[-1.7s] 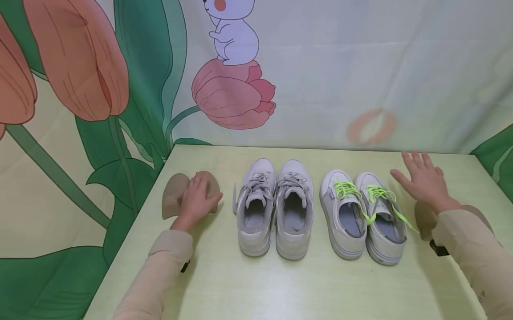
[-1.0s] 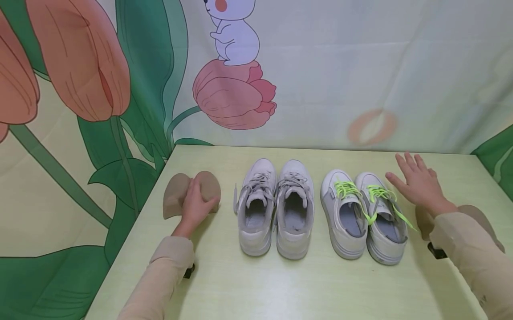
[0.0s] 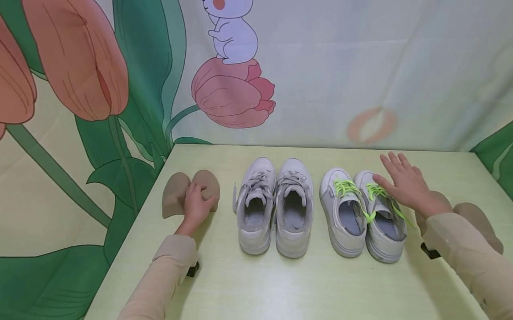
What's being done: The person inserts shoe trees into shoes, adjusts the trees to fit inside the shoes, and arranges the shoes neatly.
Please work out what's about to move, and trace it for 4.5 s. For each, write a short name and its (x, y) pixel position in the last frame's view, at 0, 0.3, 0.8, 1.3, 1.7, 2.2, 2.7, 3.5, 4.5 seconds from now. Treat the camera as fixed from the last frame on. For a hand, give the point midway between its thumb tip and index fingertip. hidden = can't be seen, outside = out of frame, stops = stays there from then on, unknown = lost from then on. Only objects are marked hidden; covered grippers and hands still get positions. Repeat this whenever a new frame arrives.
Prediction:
brown cardboard shoe tree: (207, 188) (207, 187) (206, 186) (208, 184) (213, 182) (221, 181) (229, 182) (243, 188) (258, 200)
left hand: (211, 188) (210, 188) (208, 186) (207, 184) (211, 182) (218, 181) (225, 182) (238, 190) (249, 201)
right hand: (359, 165) (356, 165) (347, 167) (340, 170) (337, 172) unknown

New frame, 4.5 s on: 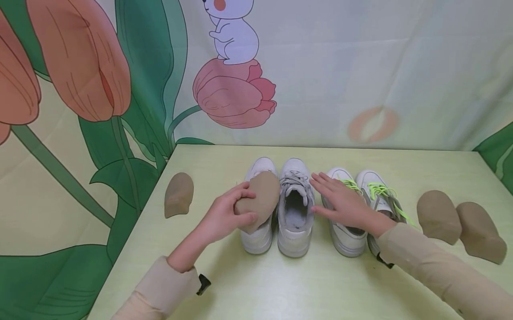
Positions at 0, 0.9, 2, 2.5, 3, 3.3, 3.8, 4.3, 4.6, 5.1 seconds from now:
brown cardboard shoe tree: (259, 199) (272, 213) (286, 222) (290, 222) (294, 222) stops
left hand: (251, 200) (261, 213) (273, 219) (278, 216) (282, 214) (284, 219) (283, 226) (286, 221) stops
right hand: (299, 191) (292, 190) (289, 185) (289, 186) (290, 185) (292, 186) (293, 188) stops

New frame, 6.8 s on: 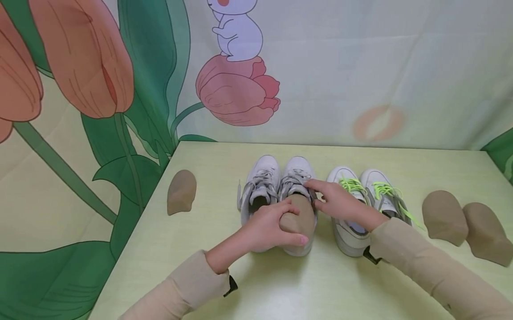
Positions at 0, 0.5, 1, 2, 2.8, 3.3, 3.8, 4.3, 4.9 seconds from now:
left hand: (292, 217) (291, 215) (292, 219) (298, 216) (295, 216) (298, 215) (296, 211) (297, 213) (299, 207)

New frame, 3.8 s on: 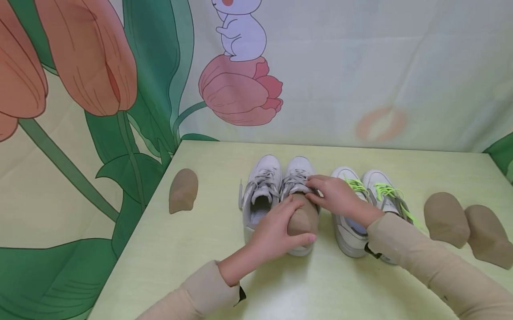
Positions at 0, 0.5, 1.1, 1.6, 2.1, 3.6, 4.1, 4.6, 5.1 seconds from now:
brown cardboard shoe tree: (303, 220) (304, 219) (305, 215) (305, 213) (306, 212) (308, 207) stops
left hand: (298, 211) (299, 213) (301, 207) (302, 204) (303, 203) (305, 199) (302, 198) stops

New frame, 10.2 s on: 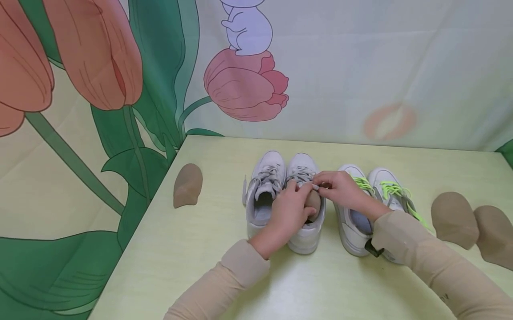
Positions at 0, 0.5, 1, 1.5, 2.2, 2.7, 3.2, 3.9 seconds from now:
left hand: (303, 193) (299, 192) (302, 193) (297, 195) (302, 193) (301, 191) (298, 189) (291, 187)

